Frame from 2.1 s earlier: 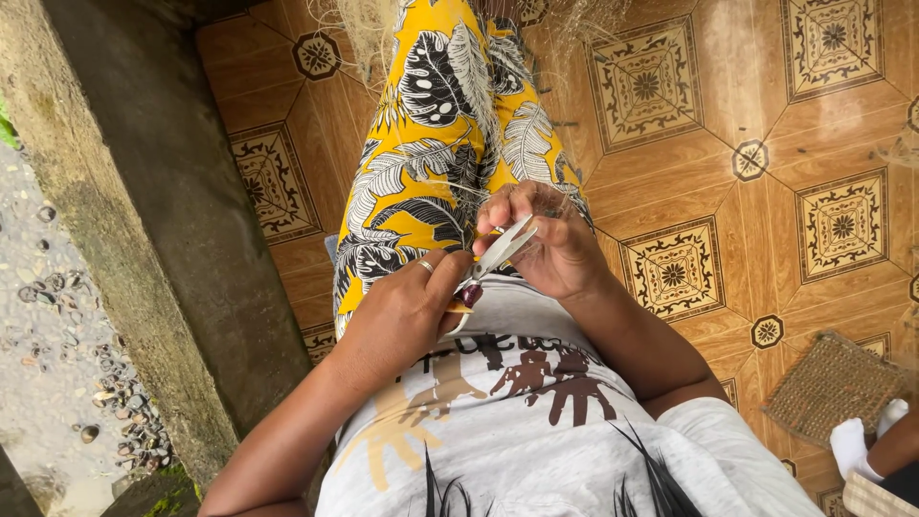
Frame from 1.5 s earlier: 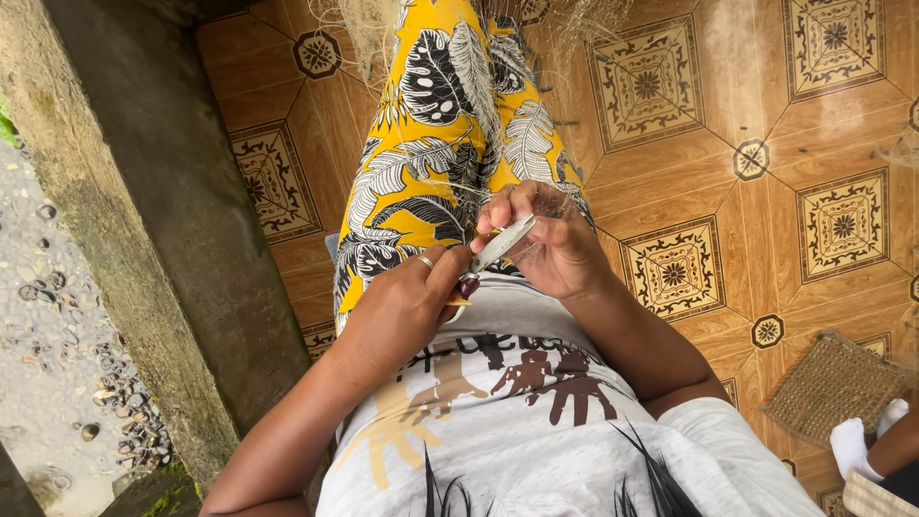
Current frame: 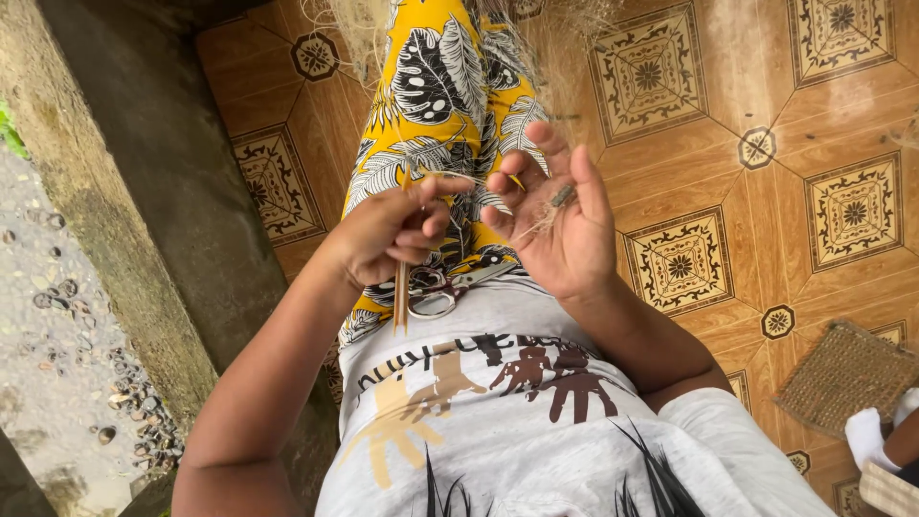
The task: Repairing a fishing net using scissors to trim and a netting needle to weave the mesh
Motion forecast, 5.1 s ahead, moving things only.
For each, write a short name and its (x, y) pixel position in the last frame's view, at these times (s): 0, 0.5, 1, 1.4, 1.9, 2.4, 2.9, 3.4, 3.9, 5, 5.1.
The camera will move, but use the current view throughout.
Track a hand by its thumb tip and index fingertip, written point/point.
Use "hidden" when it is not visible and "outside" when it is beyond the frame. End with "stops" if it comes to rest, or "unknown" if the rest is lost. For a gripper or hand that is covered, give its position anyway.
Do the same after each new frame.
wooden netting needle: (402, 251) (347, 227) (339, 227) (353, 184) (374, 227) (398, 274) (424, 327) (452, 306) (444, 310) (433, 311) (432, 311)
fine translucent fishing net: (474, 175) (429, 181) (443, 179) (441, 178) (444, 177) (494, 182) (489, 187) (499, 176) (499, 178) (471, 184) (471, 188)
left hand: (432, 178)/(472, 185) (333, 158)/(361, 170) (354, 185)/(373, 194) (373, 177)/(375, 188) (385, 196)/(370, 207) (412, 244)/(378, 228) (439, 313)/(446, 310) (500, 286)/(501, 293) (495, 289)/(499, 290) (496, 286)/(504, 281) (497, 287)/(504, 282)
right hand: (581, 152)/(532, 126) (564, 172)/(518, 146) (557, 186)/(514, 196) (506, 207)/(513, 206) (528, 201)/(531, 202) (527, 203)/(526, 199) (504, 213)/(494, 201) (523, 189)/(516, 183) (506, 196)/(504, 184) (484, 204)/(473, 191) (474, 222)/(468, 194)

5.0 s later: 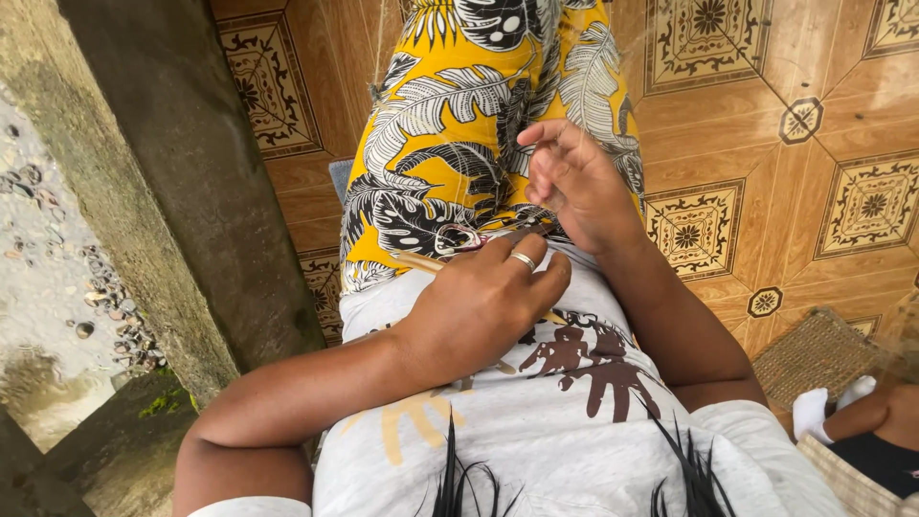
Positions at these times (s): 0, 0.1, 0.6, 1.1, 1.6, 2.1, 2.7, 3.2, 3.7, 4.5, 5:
wooden netting needle: (467, 284) (465, 285) (470, 278) (480, 260) (412, 327) (474, 210) (469, 203) (453, 218) (460, 218) (491, 199) (558, 235)
fine translucent fishing net: (524, 132) (522, 136) (519, 154) (507, 158) (515, 157) (518, 162) (517, 162) (515, 167) (513, 171) (528, 161) (512, 162)
left hand: (546, 267)/(555, 261) (546, 268)/(555, 262) (546, 266)/(554, 260) (553, 247)/(561, 248) (457, 322)/(447, 214) (489, 211)/(501, 181) (485, 208)/(480, 193) (467, 228)/(460, 212) (471, 225)/(467, 210) (513, 206)/(515, 183) (598, 284)/(594, 282)
right hand: (537, 160)/(523, 141) (521, 179)/(516, 143) (514, 179)/(512, 167) (506, 170)/(500, 173) (518, 175)/(511, 177) (525, 168)/(514, 168) (523, 177)/(518, 179) (522, 184)/(517, 182) (521, 189)/(519, 191) (520, 197)/(518, 195) (516, 201)/(513, 197)

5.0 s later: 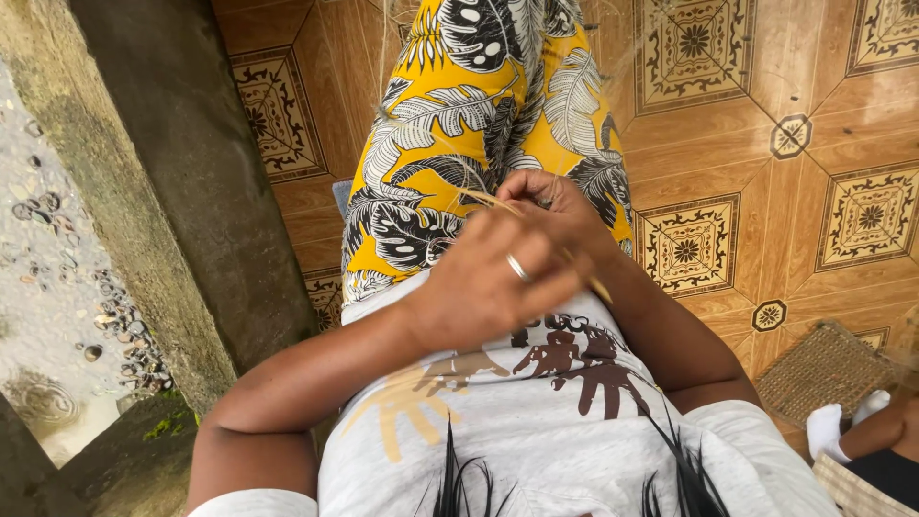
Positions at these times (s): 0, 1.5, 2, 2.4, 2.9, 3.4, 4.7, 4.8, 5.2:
wooden netting needle: (538, 233) (366, 273) (469, 305) (531, 339) (536, 353) (404, 281) (468, 267) (468, 264) (382, 200)
fine translucent fishing net: (500, 172) (499, 166) (500, 168) (490, 170) (489, 169) (488, 174) (480, 187) (481, 181) (482, 152)
left hand: (577, 276)/(573, 275) (432, 277)/(398, 203) (515, 308)/(526, 313) (588, 364)/(577, 368) (600, 379)/(584, 384) (483, 261)/(441, 250) (498, 250)/(508, 255) (495, 245)/(504, 248) (430, 185)/(441, 177)
right hand: (505, 208)/(502, 206) (510, 189)/(506, 191) (506, 186)/(499, 189) (497, 187)/(491, 189) (493, 190)/(493, 192) (490, 194)/(487, 197) (486, 213)/(481, 210) (485, 200)/(482, 198) (489, 169)/(484, 165)

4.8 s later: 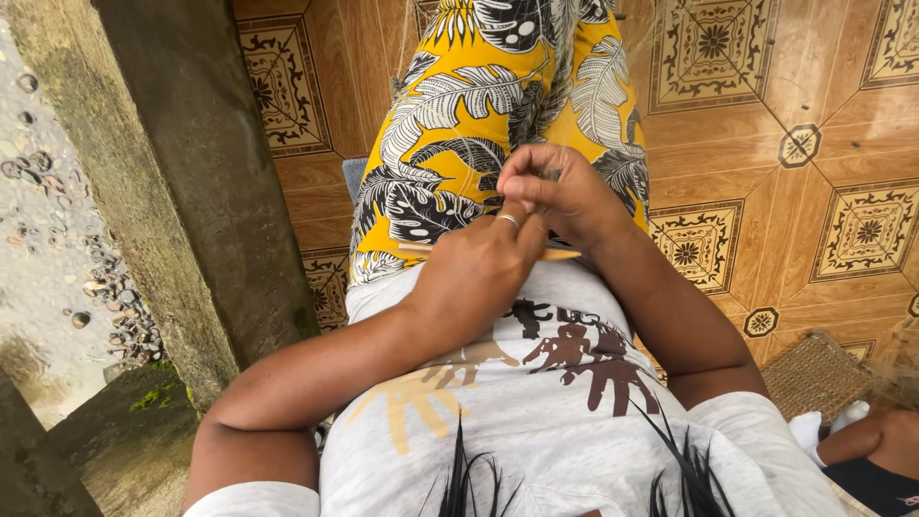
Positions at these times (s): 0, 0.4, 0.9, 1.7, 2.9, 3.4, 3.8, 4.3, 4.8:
wooden netting needle: (488, 251) (405, 179) (417, 221) (449, 219) (462, 68) (462, 77) (468, 55) (450, 114) (413, 231)
fine translucent fishing net: (505, 167) (508, 136) (507, 143) (538, 133) (534, 120) (534, 121) (536, 122) (540, 136) (536, 145)
left hand: (518, 233)/(526, 237) (455, 167)/(467, 159) (449, 211)/(457, 212) (492, 207)/(495, 193) (539, 58)/(511, 50) (533, 83)/(511, 66) (536, 65)/(518, 52) (543, 107)/(517, 61) (505, 229)/(453, 212)
right hand: (506, 187)/(503, 184) (512, 155)/(507, 150) (510, 159)/(507, 157) (540, 152)/(538, 147) (535, 146)/(535, 144) (536, 147)/(536, 144) (541, 147)/(538, 147) (545, 155)/(538, 154) (541, 164)/(538, 161)

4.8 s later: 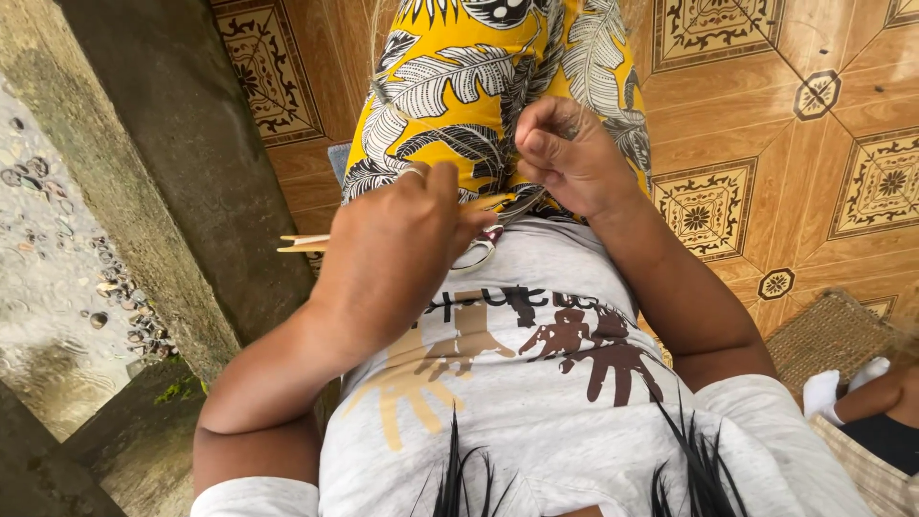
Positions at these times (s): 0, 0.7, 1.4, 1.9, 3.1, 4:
wooden netting needle: (395, 224) (487, 241) (491, 239) (381, 229) (318, 232) (444, 169)
fine translucent fishing net: (523, 121) (524, 123) (524, 125) (530, 108) (532, 95) (530, 114)
left hand: (494, 215)/(436, 201) (533, 226)/(536, 239) (540, 227)/(541, 238) (366, 219)/(450, 137) (327, 236)/(341, 209) (441, 180)/(438, 137)
right hand: (529, 141)/(526, 138) (528, 152)/(520, 147) (525, 148)/(519, 151) (536, 127)/(533, 127) (536, 121)/(532, 121) (535, 135)/(531, 139)

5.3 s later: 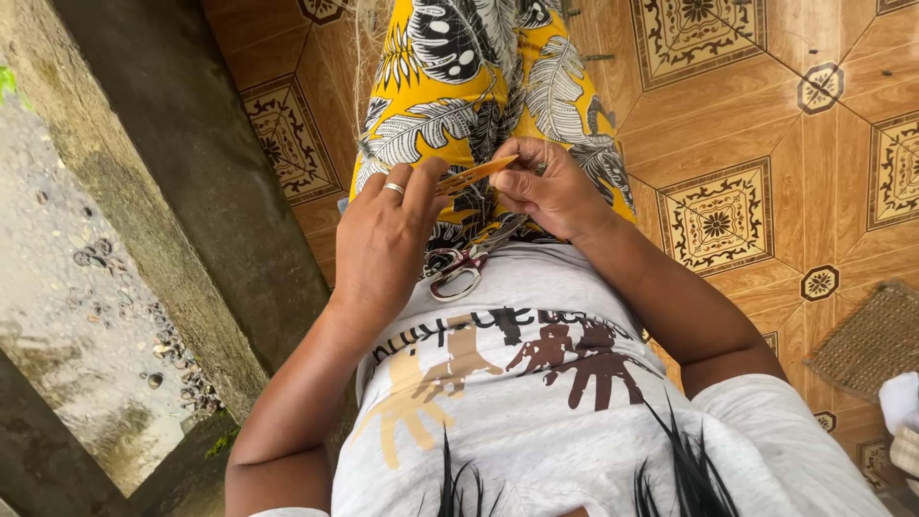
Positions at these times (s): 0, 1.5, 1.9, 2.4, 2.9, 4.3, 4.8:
wooden netting needle: (438, 187) (605, 292) (630, 338) (591, 364) (449, 246) (433, 177) (422, 186)
left hand: (444, 196)/(439, 164) (647, 330)/(637, 335) (630, 342)/(640, 360) (579, 356)/(597, 355) (452, 255)/(439, 221) (438, 176)/(416, 114) (434, 175)/(439, 151)
right hand: (496, 179)/(492, 172) (501, 181)/(499, 179) (506, 171)/(504, 171) (509, 164)/(508, 165) (509, 167)/(507, 168) (503, 176)/(498, 174) (500, 180)/(497, 176)

